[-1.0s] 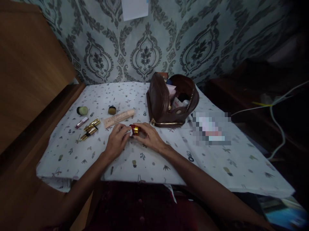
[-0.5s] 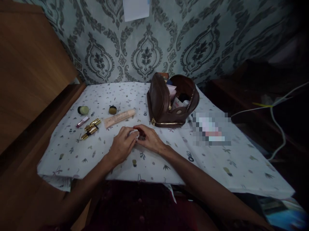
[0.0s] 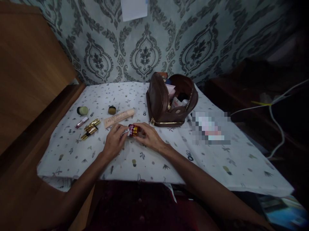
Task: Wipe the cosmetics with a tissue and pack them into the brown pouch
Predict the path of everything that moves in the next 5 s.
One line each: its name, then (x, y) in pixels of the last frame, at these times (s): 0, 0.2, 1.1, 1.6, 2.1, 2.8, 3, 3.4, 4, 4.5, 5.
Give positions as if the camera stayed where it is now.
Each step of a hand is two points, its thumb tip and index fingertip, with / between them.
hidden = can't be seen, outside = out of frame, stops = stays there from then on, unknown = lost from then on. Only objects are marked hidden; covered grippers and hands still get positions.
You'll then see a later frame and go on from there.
white tissue: (127, 132) (132, 133) (131, 134) (128, 132) (127, 131) (129, 132) (126, 132) (134, 134) (131, 134) (128, 133) (125, 131)
left hand: (127, 132)/(130, 129) (133, 135)/(137, 131) (131, 135)/(135, 131) (128, 132)/(132, 128) (127, 131)/(131, 128) (129, 132)/(133, 128) (127, 131)/(130, 128) (134, 136)/(139, 131) (133, 135)/(136, 129) (130, 133)/(132, 128) (127, 132)/(131, 128)

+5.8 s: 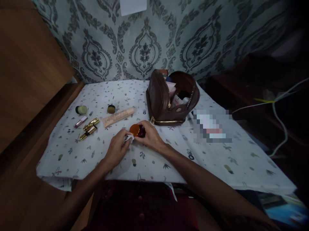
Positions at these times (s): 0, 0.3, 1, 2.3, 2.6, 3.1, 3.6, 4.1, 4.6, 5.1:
red jar with gold lid: (136, 131) (139, 133) (155, 119) (178, 87) (177, 88) (176, 94) (172, 94) stops
white tissue: (129, 137) (133, 136) hidden (179, 117) (179, 117) (179, 117) (179, 117) (179, 116) (166, 126) (132, 129)
left hand: (131, 138)/(132, 136) (134, 135)/(138, 134) (145, 111)/(147, 108) (173, 118)/(185, 101) (173, 118)/(185, 100) (172, 118)/(187, 101) (172, 119)/(186, 100) (172, 117)/(186, 98) (161, 126)/(174, 113) (130, 129)/(135, 122)
right hand: (135, 135)/(136, 128) (134, 137)/(133, 130) (153, 124)/(155, 113) (179, 91)/(181, 84) (178, 93)/(179, 88) (184, 87)/(180, 89) (179, 98)/(177, 92) (179, 95)/(179, 92) unknown

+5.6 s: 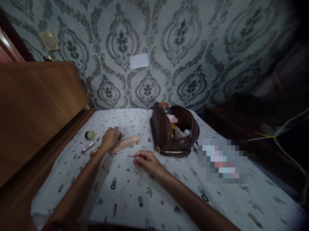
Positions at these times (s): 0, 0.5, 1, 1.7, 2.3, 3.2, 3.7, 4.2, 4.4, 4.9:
pale green jar with dark lid: (90, 135) (90, 135) (105, 146) (133, 166) (140, 167) (140, 167) (137, 167) (135, 168) (133, 168) (133, 171)
white tissue: hidden hidden hidden (127, 168) (135, 174) (135, 168) (131, 174) (131, 175) (134, 180) (134, 170)
left hand: (118, 132)/(118, 128) (116, 131)/(113, 130) (94, 133)/(92, 129) (132, 168)/(133, 158) (134, 169)/(134, 169) (137, 174)/(142, 163) (132, 176)/(133, 165) (125, 180)/(133, 170) (126, 184)/(138, 175) (129, 171)/(137, 164)
right hand: (133, 158)/(133, 158) (134, 161)/(134, 161) (134, 162)/(134, 162) (138, 159)/(134, 156) (136, 179)/(131, 163) (134, 178)/(134, 168) (134, 180)/(132, 166) (134, 179)/(133, 168) (135, 178)/(132, 168) (131, 179)/(133, 170)

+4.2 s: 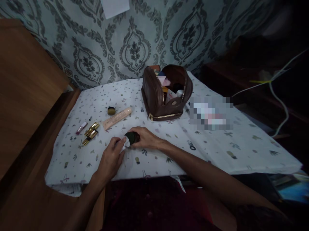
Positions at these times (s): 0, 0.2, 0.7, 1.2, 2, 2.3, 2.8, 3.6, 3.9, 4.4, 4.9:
white tissue: (126, 143) (129, 146) (127, 138) (120, 145) (124, 142) (113, 139) (120, 139) (123, 141) (120, 142) stops
left hand: (121, 148)/(127, 138) (122, 150)/(131, 141) (123, 140)/(130, 133) (122, 147)/(121, 150) (125, 142)/(125, 144) (118, 138)/(119, 137) (122, 139)/(123, 139) (118, 145)/(125, 137) (115, 148)/(122, 139) stops
right hand: (130, 146)/(128, 137) (131, 145)/(127, 137) (127, 146)/(128, 139) (128, 146)/(129, 137) (127, 147)/(127, 141) (127, 148)/(125, 140) (129, 147)/(126, 138) (128, 144)/(124, 132) stops

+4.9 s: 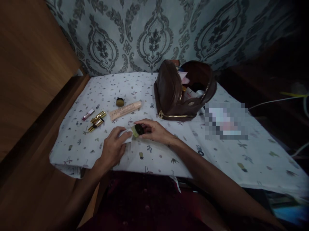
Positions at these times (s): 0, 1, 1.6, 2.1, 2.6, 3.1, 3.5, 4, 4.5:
white tissue: (127, 135) (131, 135) (134, 135) (130, 134) (128, 133) (130, 133) (135, 132) (130, 132) (130, 133)
left hand: (122, 139)/(132, 133) (123, 139)/(136, 134) (126, 138)/(139, 133) (126, 137)/(136, 131) (125, 136)/(134, 130) (127, 135)/(136, 131) (131, 135)/(141, 129) (128, 134)/(137, 129) (128, 135)/(136, 129)

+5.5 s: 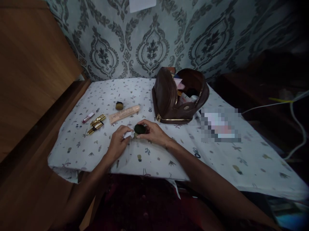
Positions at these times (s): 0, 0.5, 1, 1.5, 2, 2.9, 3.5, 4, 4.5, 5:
pale green jar with dark lid: (140, 130) (142, 129) (139, 129) (141, 124) (143, 125) (195, 76) (194, 88) (184, 90) (180, 93) (185, 95)
white tissue: (129, 135) (133, 137) (127, 128) (132, 132) (135, 129) (177, 111) (174, 113) (175, 113) (175, 114) (155, 122)
left hand: (129, 135)/(134, 132) (131, 140)/(140, 135) (132, 128)/(133, 125) (138, 132)/(137, 130) (139, 130)/(136, 131) (165, 111)/(183, 104) (162, 112)/(179, 105) (161, 114)/(180, 104) (160, 115)/(181, 104) (146, 122)/(162, 113)
right hand: (136, 137)/(136, 126) (139, 136)/(139, 124) (141, 135)/(140, 124) (139, 130)/(145, 120) (140, 133)/(141, 120) (191, 83)/(191, 74) (192, 94)/(192, 87) (183, 98)/(179, 92) (180, 101)/(178, 96) (197, 85)/(187, 89)

